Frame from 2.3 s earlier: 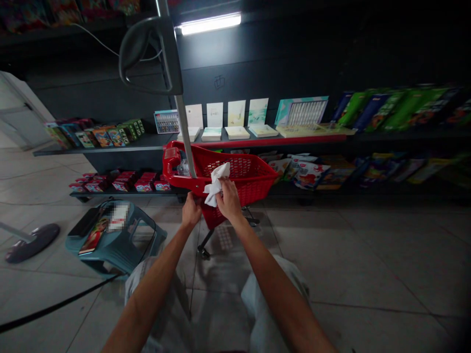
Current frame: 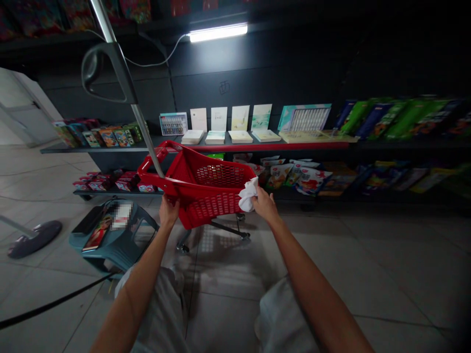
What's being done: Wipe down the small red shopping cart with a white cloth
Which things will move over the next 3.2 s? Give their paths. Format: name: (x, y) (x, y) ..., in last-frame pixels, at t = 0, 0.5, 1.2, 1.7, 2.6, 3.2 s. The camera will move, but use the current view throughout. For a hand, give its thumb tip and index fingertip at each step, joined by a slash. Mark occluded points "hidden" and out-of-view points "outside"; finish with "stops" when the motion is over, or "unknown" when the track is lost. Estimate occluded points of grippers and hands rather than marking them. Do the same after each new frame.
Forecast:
small red shopping cart: (200, 187) (203, 188) (210, 188) (212, 187) stops
white cloth: (248, 194) (247, 192) (224, 188) (227, 189) (229, 190) (229, 194)
left hand: (178, 200)/(169, 194) (184, 199)/(174, 195) (195, 199)/(181, 194) (196, 198)/(175, 189) (193, 197)/(185, 182) (199, 195)/(202, 182)
right hand: (254, 197)/(253, 187) (251, 194)/(250, 187) (227, 196)/(227, 186) (230, 195)/(230, 186) (232, 196)/(231, 187) (228, 196)/(230, 191)

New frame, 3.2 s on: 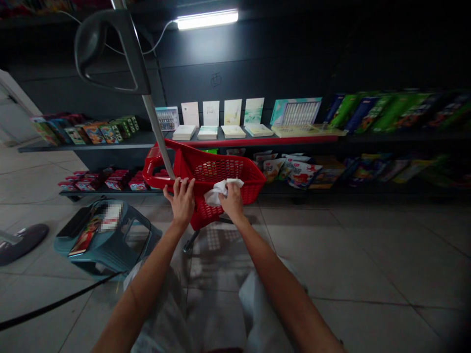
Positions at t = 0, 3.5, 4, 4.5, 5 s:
white cloth: (222, 190) hidden hidden (252, 197) (249, 185)

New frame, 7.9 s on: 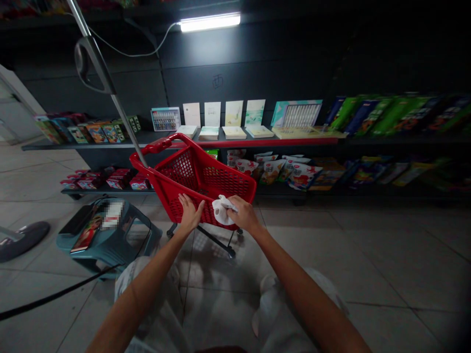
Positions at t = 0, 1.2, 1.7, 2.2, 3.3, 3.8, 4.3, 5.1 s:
small red shopping cart: (196, 184) (192, 186) (191, 185) (190, 186) (196, 189) (206, 191) (212, 191) (224, 190)
white cloth: (222, 210) (210, 226) (212, 228) (221, 225) (226, 225) (208, 218) (209, 228) (219, 229)
left hand: (203, 201)/(185, 193) (191, 199)/(172, 192) unknown
right hand: (230, 209)/(225, 206) (218, 228)/(210, 219) (217, 230)/(211, 224) (223, 225)/(218, 222) (227, 217)/(226, 218) (209, 213)/(206, 215) (213, 232)/(210, 232) (217, 228)/(216, 229)

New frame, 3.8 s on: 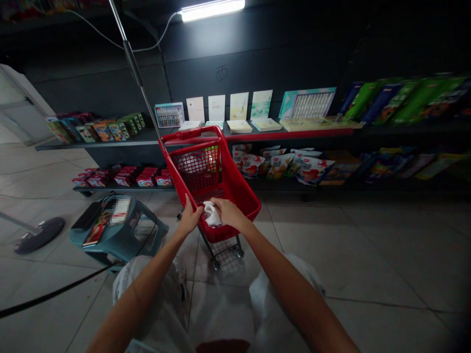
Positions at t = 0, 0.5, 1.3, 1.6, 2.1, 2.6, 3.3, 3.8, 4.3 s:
small red shopping cart: (210, 186) (217, 187) (228, 185) (230, 187) (227, 186) (216, 182) (210, 184) stops
white cloth: (212, 214) (214, 224) (223, 224) (222, 230) (232, 220) (247, 198) (263, 193) (269, 202) (258, 217)
left hand: (201, 207)/(187, 192) (203, 207)/(191, 191) (214, 217)/(222, 212) (214, 222)/(220, 221) (216, 217)/(219, 220) (209, 208)/(211, 212) (222, 212)/(221, 217) stops
right hand: (213, 209)/(211, 211) (217, 228)/(215, 228) (221, 223)/(221, 224) (224, 232)/(223, 233) (232, 226)/(230, 222) (249, 202)/(247, 188) (266, 196)/(268, 188) (270, 205)/(271, 199) (256, 218)/(259, 211)

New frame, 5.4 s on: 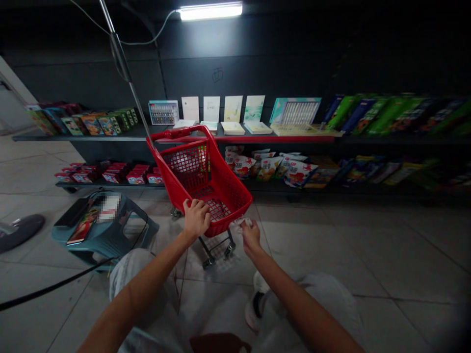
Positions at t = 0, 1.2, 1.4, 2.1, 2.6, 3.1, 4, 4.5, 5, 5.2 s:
small red shopping cart: (201, 183) (194, 182) (195, 182) (192, 184) (193, 185) (196, 186) (197, 190) (202, 191) (215, 194) (217, 196)
white cloth: (241, 225) (205, 234) (214, 219) (238, 197) (240, 198) (238, 199) (232, 199) (234, 197) (245, 193) (247, 194)
left hand: (208, 212)/(209, 215) (206, 211)/(207, 215) (206, 211)/(208, 214) (203, 214)/(205, 217) (199, 211)/(184, 193) (192, 213)/(179, 191) (183, 219)/(176, 193) (185, 220)/(179, 194) (194, 224)/(189, 197) (194, 225)/(191, 197)
right hand: (241, 219)/(245, 220) (212, 229)/(205, 225) (223, 211)/(213, 208) (241, 201)/(240, 188) (244, 201)/(243, 188) (243, 202)/(242, 188) (237, 201)/(234, 190) (238, 199)/(236, 189) (248, 196)/(248, 187) (250, 197)/(250, 187)

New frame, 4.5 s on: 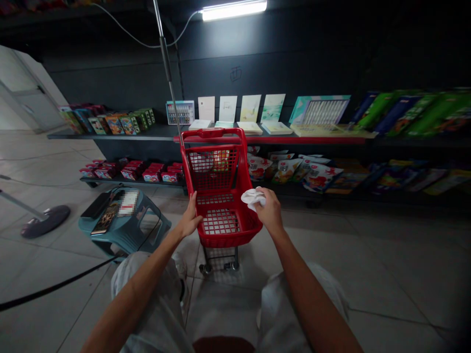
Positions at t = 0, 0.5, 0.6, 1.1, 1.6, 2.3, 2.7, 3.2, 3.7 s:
small red shopping cart: (219, 190) (233, 194) (235, 196) (234, 197) (231, 199) (228, 201) (228, 203) (229, 210) (231, 215)
white cloth: (252, 198) (264, 195) (267, 196) (265, 197) (265, 199) (259, 200) (254, 185) (235, 157) (216, 168)
left hand: (201, 218)/(196, 192) (210, 223)/(207, 195) (211, 224)/(208, 196) (208, 206)/(205, 187) unknown
right hand: (257, 201)/(255, 191) (267, 198)/(268, 189) (270, 199)/(270, 189) (267, 204)/(267, 191) (266, 206)/(266, 193) (263, 205)/(261, 193) (259, 190)/(256, 178) (239, 160)/(237, 152) (215, 179)/(208, 167)

